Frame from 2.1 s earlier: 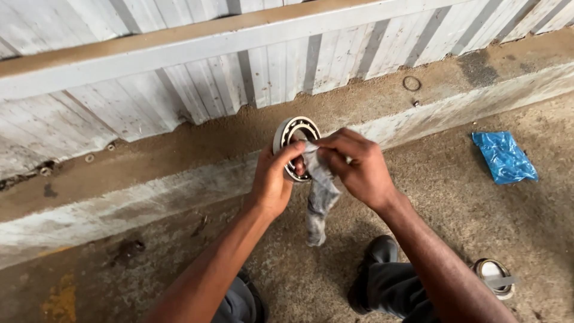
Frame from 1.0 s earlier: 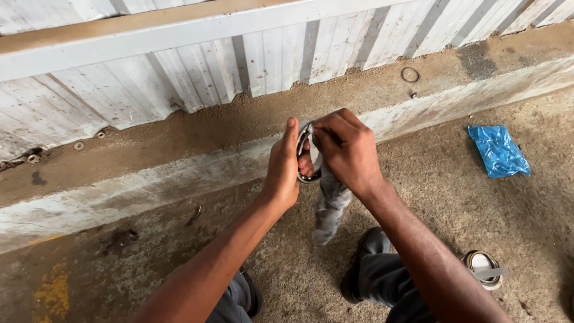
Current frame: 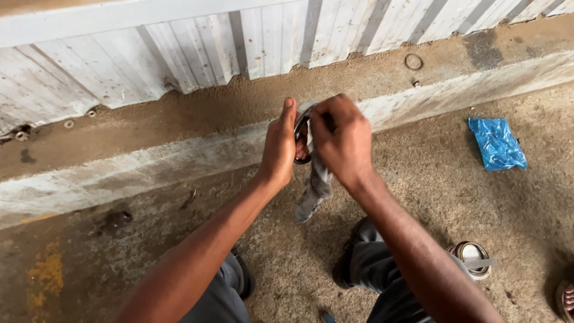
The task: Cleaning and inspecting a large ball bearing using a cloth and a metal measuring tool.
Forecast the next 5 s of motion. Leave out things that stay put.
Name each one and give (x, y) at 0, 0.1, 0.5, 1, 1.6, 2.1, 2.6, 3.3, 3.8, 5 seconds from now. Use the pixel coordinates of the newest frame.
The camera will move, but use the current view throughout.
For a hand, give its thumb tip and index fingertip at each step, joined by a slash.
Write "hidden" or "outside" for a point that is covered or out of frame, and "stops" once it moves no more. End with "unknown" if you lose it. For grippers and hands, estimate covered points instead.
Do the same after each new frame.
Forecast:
large steel ball bearing: (303, 135) (302, 135) (309, 131) (287, 129) (260, 142) (249, 132) (267, 121) (258, 133) (250, 99) (247, 126)
gray cleaning cloth: (317, 184) (317, 182) (325, 174) (300, 188) (281, 195) (284, 168) (276, 180) (285, 159) (278, 149) (267, 148)
left hand: (285, 104)/(295, 134) (284, 105)/(294, 135) (289, 98)/(302, 132) (263, 101)/(279, 125) (236, 114)/(253, 137) (201, 104)/(222, 140) (220, 98)/(246, 120) (228, 106)/(242, 128) (222, 76)/(241, 98) (216, 104)/(233, 119)
right hand: (323, 111)/(323, 115) (319, 115)/(322, 121) (328, 107)/(329, 111) (295, 111)/(295, 115) (276, 117)/(274, 122) (304, 86)/(303, 90) (298, 91)/(282, 101) (279, 106)/(275, 109) (265, 84)/(265, 84) (265, 88)/(263, 92)

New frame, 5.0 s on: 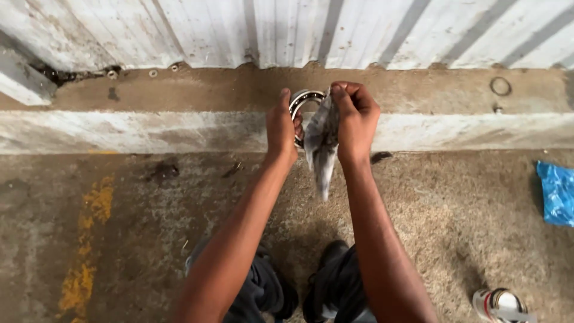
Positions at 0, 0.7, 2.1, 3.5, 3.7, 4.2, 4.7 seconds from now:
large steel ball bearing: (307, 118) (299, 126) (292, 121) (293, 126) (297, 122) (299, 127) (296, 127)
gray cleaning cloth: (322, 145) (315, 157) (290, 179) (333, 153) (334, 153) (322, 157) (304, 183)
left hand: (285, 90)/(295, 108) (273, 94)/(284, 116) (269, 98)/(287, 120) (259, 97)/(275, 125) (258, 95)/(276, 124) (267, 99)/(285, 127) (273, 100)/(286, 123)
right hand: (339, 87)/(335, 90) (332, 114)/(328, 109) (308, 104)/(310, 103) (373, 100)/(371, 89) (367, 103)/(365, 96) (337, 103)/(334, 103) (303, 114)/(303, 113)

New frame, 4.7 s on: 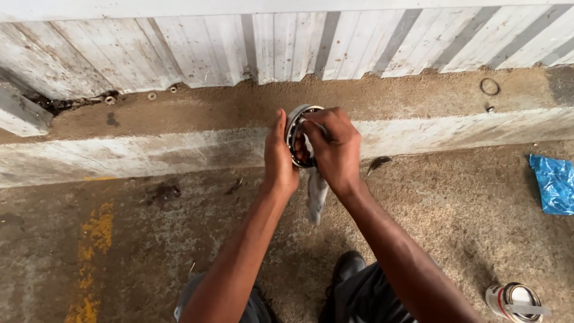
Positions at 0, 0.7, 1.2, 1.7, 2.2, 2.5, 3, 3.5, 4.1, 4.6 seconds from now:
gray cleaning cloth: (317, 188) (315, 196) (308, 190) (304, 192) (307, 184) (300, 190) (307, 182) (312, 192) (315, 187) (320, 186)
left hand: (278, 113)/(293, 133) (276, 114)/(294, 127) (279, 115)/(295, 132) (281, 118)/(295, 139) (274, 118)/(294, 135) (282, 114)/(295, 134) (282, 115)/(293, 140) (282, 118)/(295, 140) (283, 115)/(298, 136) (264, 107)/(283, 135)
right hand: (308, 123)/(308, 122) (297, 128)/(300, 120) (304, 126)/(305, 122) (313, 118)/(315, 116) (303, 126)/(302, 120) (306, 121)/(309, 120) (313, 123)/(311, 123) (313, 120)/(312, 122) (319, 118)/(319, 120) (341, 112)/(329, 112)

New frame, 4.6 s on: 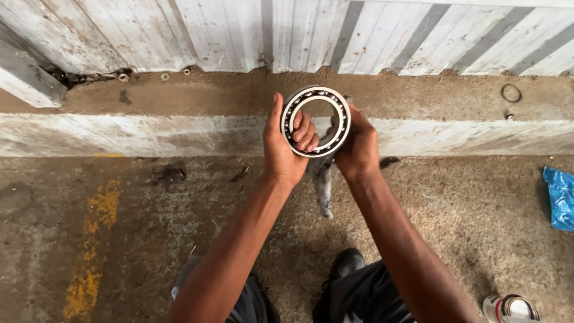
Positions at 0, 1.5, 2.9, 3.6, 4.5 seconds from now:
large steel ball bearing: (316, 122) (306, 121) (309, 135) (302, 136) (326, 134)
gray cleaning cloth: (324, 182) (319, 189) (312, 184) (308, 191) (314, 179)
left hand: (273, 97)/(291, 127) (285, 96)/(303, 117) (293, 110)/(310, 130) (288, 109)/(307, 125) (291, 110)/(316, 127)
right hand: (352, 108)/(340, 107) (309, 115)/(311, 113) (319, 115)/(321, 115) (311, 121)/(312, 123) (352, 101)/(353, 97)

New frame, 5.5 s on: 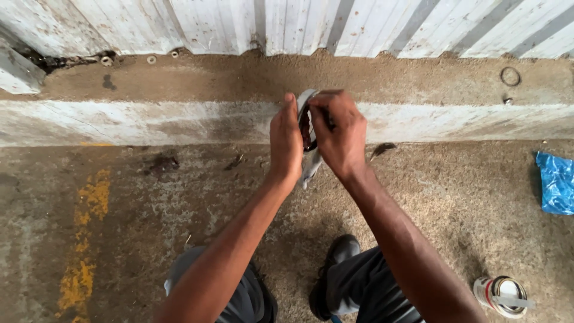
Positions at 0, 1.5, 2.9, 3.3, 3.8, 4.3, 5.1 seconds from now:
gray cleaning cloth: (310, 167) (309, 168) (306, 184) (334, 139) (327, 162) (312, 171) (309, 165)
left hand: (288, 100)/(304, 124) (286, 100)/(307, 117) (291, 96)/(302, 120) (281, 88)/(298, 117) (283, 85)/(294, 118) (291, 91)/(313, 106) (288, 94)/(307, 114)
right hand: (319, 104)/(318, 103) (311, 111)/(311, 107) (318, 102)/(321, 106) (346, 89)/(346, 92) (341, 95)/(342, 88) (316, 105)/(319, 101) (314, 101)/(313, 101)

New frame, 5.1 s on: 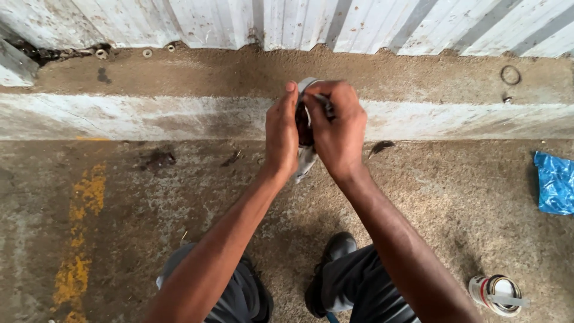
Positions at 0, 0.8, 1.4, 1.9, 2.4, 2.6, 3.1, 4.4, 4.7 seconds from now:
gray cleaning cloth: (306, 161) (300, 168) (305, 164) (307, 165) (313, 166) (321, 166) (307, 168) (309, 160) (313, 160)
left hand: (286, 88)/(304, 110) (285, 88)/(307, 102) (296, 88)/(303, 116) (292, 89)/(302, 115) (290, 85)/(301, 116) (288, 85)/(299, 116) (288, 89)/(299, 117) (283, 83)/(290, 115) (278, 81)/(290, 111)
right hand: (313, 96)/(311, 96) (310, 104)/(306, 100) (321, 98)/(328, 97) (322, 91)/(330, 94) (331, 90)/(339, 93) (332, 88)/(341, 87) (323, 91)/(326, 93) (309, 107)/(302, 102) (315, 98)/(318, 91)

